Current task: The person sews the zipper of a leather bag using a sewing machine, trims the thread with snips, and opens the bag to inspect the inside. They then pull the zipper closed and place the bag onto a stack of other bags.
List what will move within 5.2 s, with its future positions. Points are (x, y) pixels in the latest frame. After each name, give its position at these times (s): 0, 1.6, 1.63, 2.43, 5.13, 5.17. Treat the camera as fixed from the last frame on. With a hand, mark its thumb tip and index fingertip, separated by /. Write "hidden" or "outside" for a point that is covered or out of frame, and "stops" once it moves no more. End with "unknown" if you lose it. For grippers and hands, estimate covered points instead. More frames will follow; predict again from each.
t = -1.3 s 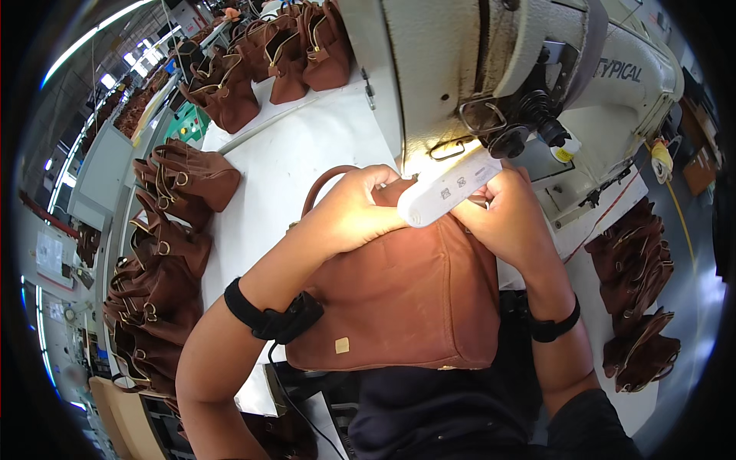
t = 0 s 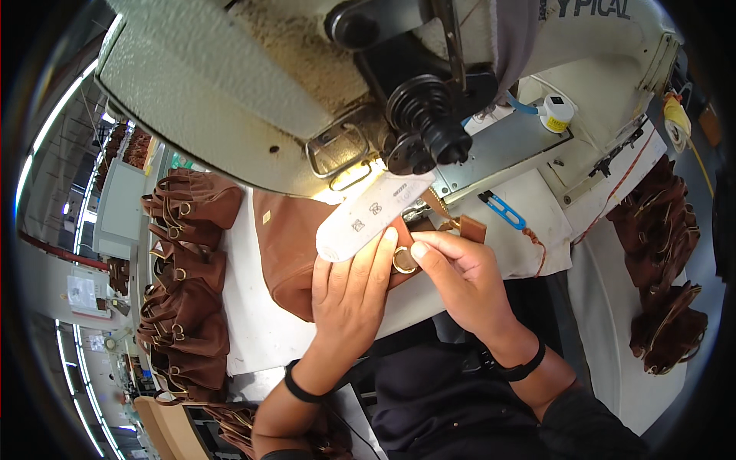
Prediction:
brown leather handbag: (313, 247) (320, 218) (320, 219) (312, 218) (307, 246) (303, 246)
left hand: (394, 266)/(387, 228) (395, 250)/(394, 226) (395, 249)/(393, 225) (392, 246)/(394, 227) (399, 263)/(384, 232) (400, 265)/(385, 234)

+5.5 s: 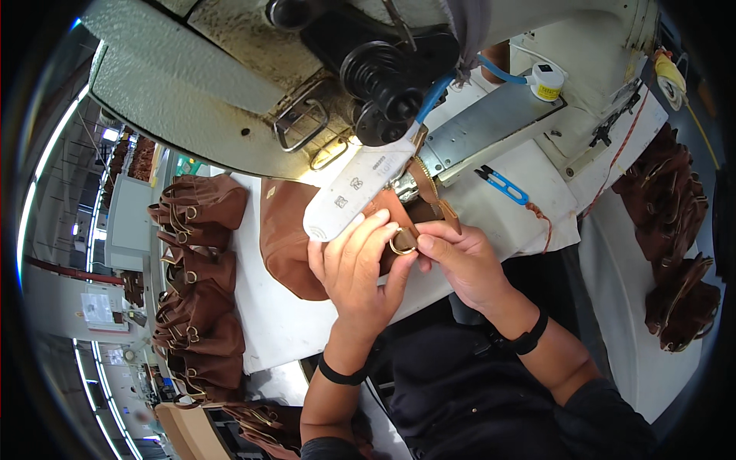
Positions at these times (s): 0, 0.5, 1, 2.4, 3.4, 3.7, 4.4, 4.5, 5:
brown leather handbag: (305, 236) (306, 239) (305, 239) (321, 242) (331, 221) (330, 219) (308, 226) (306, 226) (314, 221)
left hand: (409, 250)/(388, 228) (409, 249)/(384, 224) (398, 226)/(380, 203) (382, 207)/(379, 193) (373, 233)/(376, 220) (373, 230)/(378, 214) (403, 243)/(391, 211) (404, 241)/(389, 208) (402, 232)/(373, 198)
right hand: (423, 240)/(404, 228) (425, 238)/(409, 225) (417, 220)/(401, 212) (408, 210)/(398, 209) (414, 222)/(415, 201) (418, 237)/(423, 222) (413, 231)/(409, 225) (414, 227)/(412, 223) (413, 217)/(402, 209)

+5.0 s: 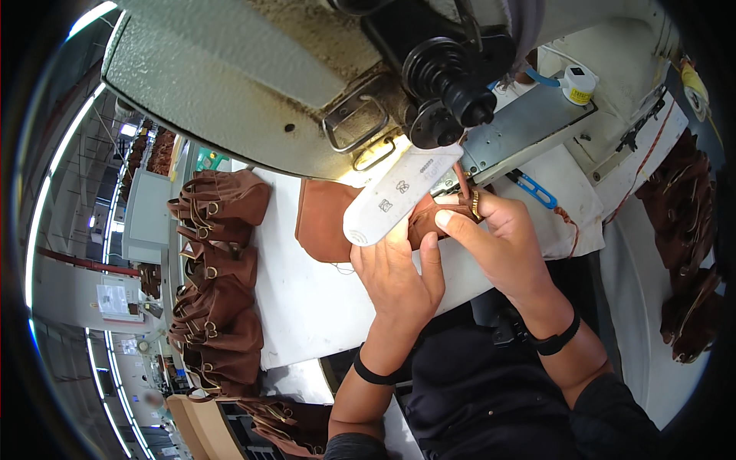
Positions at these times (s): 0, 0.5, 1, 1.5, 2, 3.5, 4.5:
brown leather handbag: (343, 221) (346, 214) (355, 217) (353, 206) (356, 189) (354, 192) (355, 210)
left hand: (432, 234)/(405, 199) (421, 245)/(416, 214) (409, 245)/(422, 210) (408, 239)/(419, 201) (416, 234)/(426, 203) (412, 237)/(425, 203) (454, 272)/(411, 216)
right hand: (444, 219)/(433, 210) (451, 224)/(433, 231) (460, 208)/(447, 226) (455, 201)/(441, 210) (480, 199)/(471, 172) (476, 201)/(449, 177) (472, 203)/(456, 176)

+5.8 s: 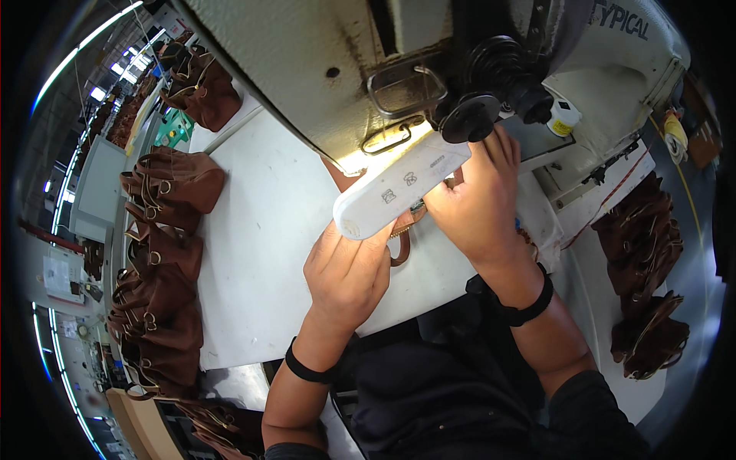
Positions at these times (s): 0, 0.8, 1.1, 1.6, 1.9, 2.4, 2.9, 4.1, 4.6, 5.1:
brown leather handbag: (357, 178) (342, 135) (343, 141) (344, 128) (334, 147) (328, 149) (329, 151) (350, 182) (346, 178) (344, 171)
left hand: (365, 237)/(388, 206) (385, 230)/(390, 209) (384, 232)/(391, 208) (385, 227)/(390, 204) (382, 231)/(386, 212) (369, 231)/(389, 203) (368, 230)/(390, 201) (374, 237)/(380, 227) stops
right hand: (425, 161)/(438, 128) (629, 146)/(633, 102) unknown

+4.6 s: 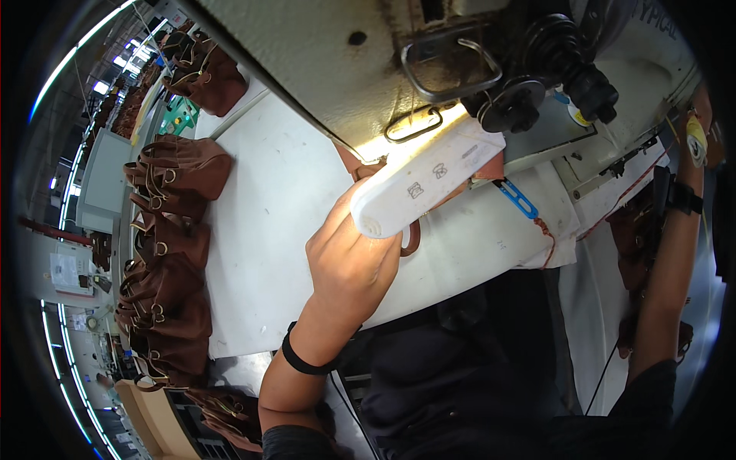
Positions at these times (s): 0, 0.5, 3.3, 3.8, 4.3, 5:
brown leather handbag: (359, 163) (357, 156) (339, 110) (333, 90) (344, 75) (295, 195)
blue thread snips: (517, 198) (517, 198) (517, 198) (517, 198) (517, 198) (499, 183)
left hand: (392, 222)/(396, 209) (391, 222)/(398, 212) (391, 213)/(394, 192) (395, 191)/(399, 156) (373, 146)/(366, 93) (354, 270)/(354, 262)

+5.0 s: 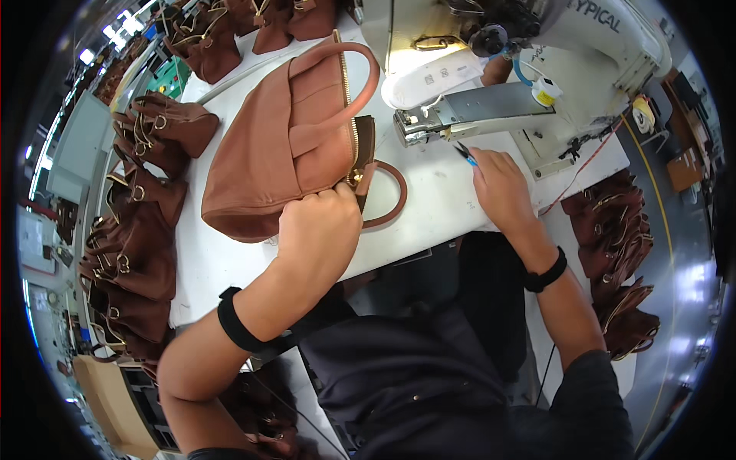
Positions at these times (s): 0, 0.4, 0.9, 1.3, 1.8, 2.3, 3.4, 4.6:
brown leather handbag: (287, 144) (287, 132) (286, 127) (288, 126) (285, 125) (249, 188) (248, 257) (335, 319)
blue thread snips: (469, 158) (431, 178) (388, 160) (379, 155) (364, 166) (472, 155) (474, 157) (473, 205)
left hand: (333, 221)/(334, 214) (342, 204)/(354, 177) (334, 192)/(341, 179) (333, 195)/(337, 187) (331, 202)/(333, 195) (234, 318)/(209, 298) (145, 196)/(151, 184) (248, 261)/(256, 249)
right hand: (478, 171)/(473, 151) (434, 180)/(425, 186) (387, 164)/(379, 170) (382, 159)/(367, 167) (365, 172)/(356, 183) (462, 167)/(473, 139) (458, 163)/(466, 139) (400, 242)/(407, 253)

